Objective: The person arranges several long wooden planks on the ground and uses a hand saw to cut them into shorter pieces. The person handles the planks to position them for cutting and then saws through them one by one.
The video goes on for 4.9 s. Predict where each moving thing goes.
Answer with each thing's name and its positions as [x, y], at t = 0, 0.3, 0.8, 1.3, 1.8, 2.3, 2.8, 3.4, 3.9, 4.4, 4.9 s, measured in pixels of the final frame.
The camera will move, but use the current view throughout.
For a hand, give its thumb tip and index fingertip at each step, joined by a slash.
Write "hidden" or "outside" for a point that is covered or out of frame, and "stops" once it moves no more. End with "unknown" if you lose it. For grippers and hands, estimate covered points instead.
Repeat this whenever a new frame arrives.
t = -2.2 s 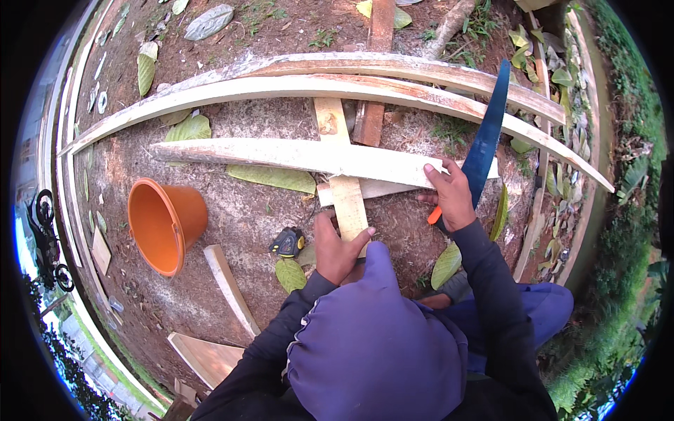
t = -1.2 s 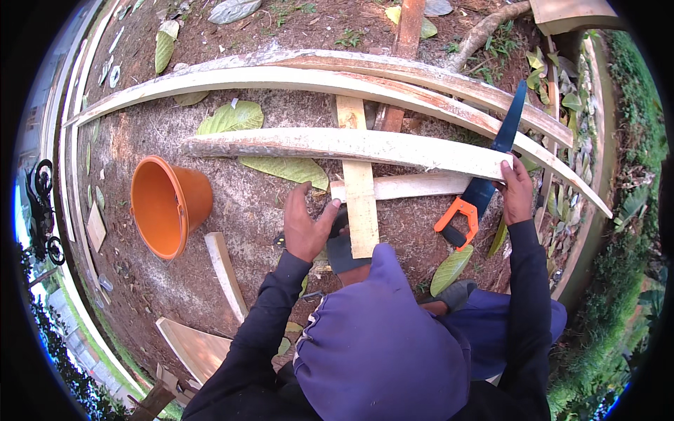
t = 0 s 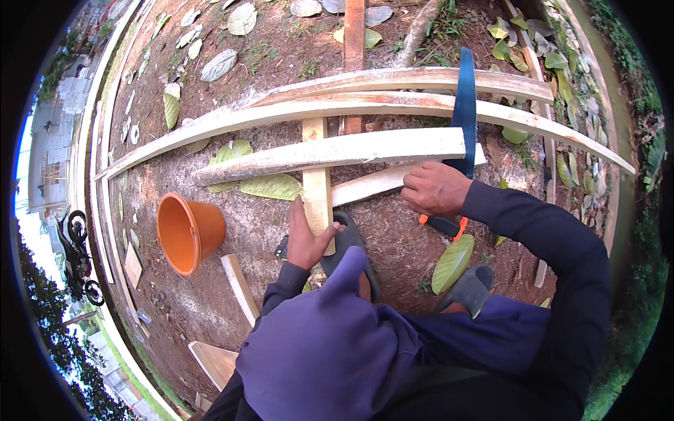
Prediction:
hand saw with orange handle: [463, 147] [450, 128] [457, 132] [465, 120] [463, 125] [459, 131] stops
longer bark-edged wooden beam: [332, 152] [332, 152] [332, 152] [332, 152] [332, 152] [298, 150] [307, 154] [307, 154] [307, 154] [310, 157] [314, 156]
short bark-faced wooden plank: [240, 289] [240, 289] [240, 289] [240, 289] [253, 299] [247, 273] [342, 134] [350, 140] [350, 146] [356, 142] [357, 141]
left hand: [334, 224]/[297, 197] [324, 273]/[351, 269] [402, 371]/[391, 345] [245, 310]/[231, 316] [276, 317]/[259, 319] [248, 315]/[225, 304] [247, 162]/[221, 147] [244, 159]/[241, 155] [252, 166]/[235, 152] [257, 164]/[242, 151] [258, 156]/[244, 148]
right hand: [411, 204]/[416, 197] [429, 224]/[436, 219] [433, 221]/[445, 207] [459, 215]/[467, 199] [442, 221]/[450, 203] [371, 222]/[343, 202] [415, 167]/[415, 131] [413, 112]/[424, 101] [434, 168]/[439, 124] stops

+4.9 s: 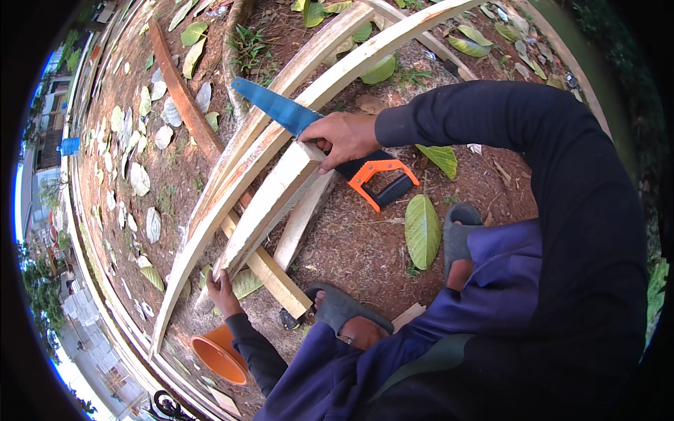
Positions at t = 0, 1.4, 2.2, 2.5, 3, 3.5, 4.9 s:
longer bark-edged wooden beam: [258, 235] [257, 234] [246, 252] [243, 254] [249, 246] [185, 269] [216, 251]
short bark-faced wooden plank: [265, 205] [264, 204] [277, 207] [279, 199] [287, 191] [252, 223] [218, 296]
left hand: [220, 269]/[210, 269] [216, 271]/[207, 271] [230, 260]/[215, 263] [232, 272]/[245, 267] [235, 242]/[246, 238] [181, 290]/[183, 277] [169, 303]/[165, 281]
right hand: [323, 174]/[302, 140] [317, 155]/[302, 145] [324, 142]/[326, 131] [331, 137]/[337, 127] [344, 147]/[345, 136] [360, 191]/[340, 158] [253, 310]/[219, 268]

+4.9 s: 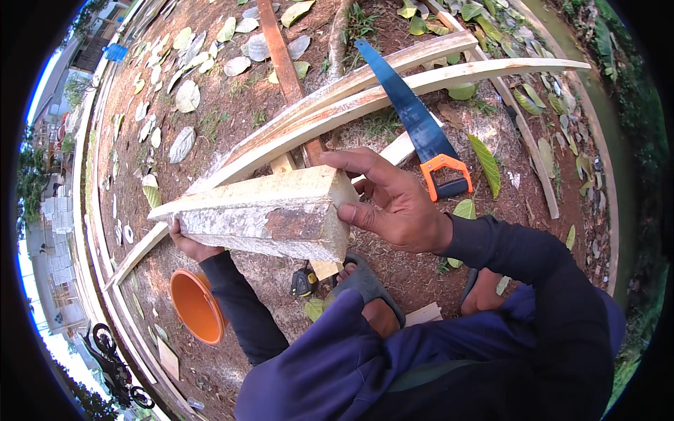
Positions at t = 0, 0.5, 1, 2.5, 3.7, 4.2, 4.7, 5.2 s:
hand saw with orange handle: [417, 122] [417, 122] [420, 118] [314, 153] [326, 159] [307, 146] [303, 141] [342, 162]
longer bark-edged wooden beam: [242, 193] [194, 148] [306, 149] [294, 167] [283, 186] [278, 184] [291, 169] [297, 170]
short bark-faced wooden plank: [247, 224] [206, 195] [356, 66] [330, 76] [313, 106] [314, 107] [328, 78] [328, 75]
left hand: [173, 220]/[178, 197] [143, 148]/[160, 124] [288, 170]/[285, 144] [297, 177]/[281, 164] [290, 181]/[278, 170] [292, 180]/[280, 168] [294, 174]/[280, 165] [295, 176]/[280, 170]
right hand: [341, 220]/[323, 162] [426, 223]/[418, 196] [447, 199]/[442, 178] [380, 203]/[369, 168] [380, 195]/[369, 171] [353, 181]/[346, 159] [343, 161]/[334, 141] [418, 203]/[405, 181]

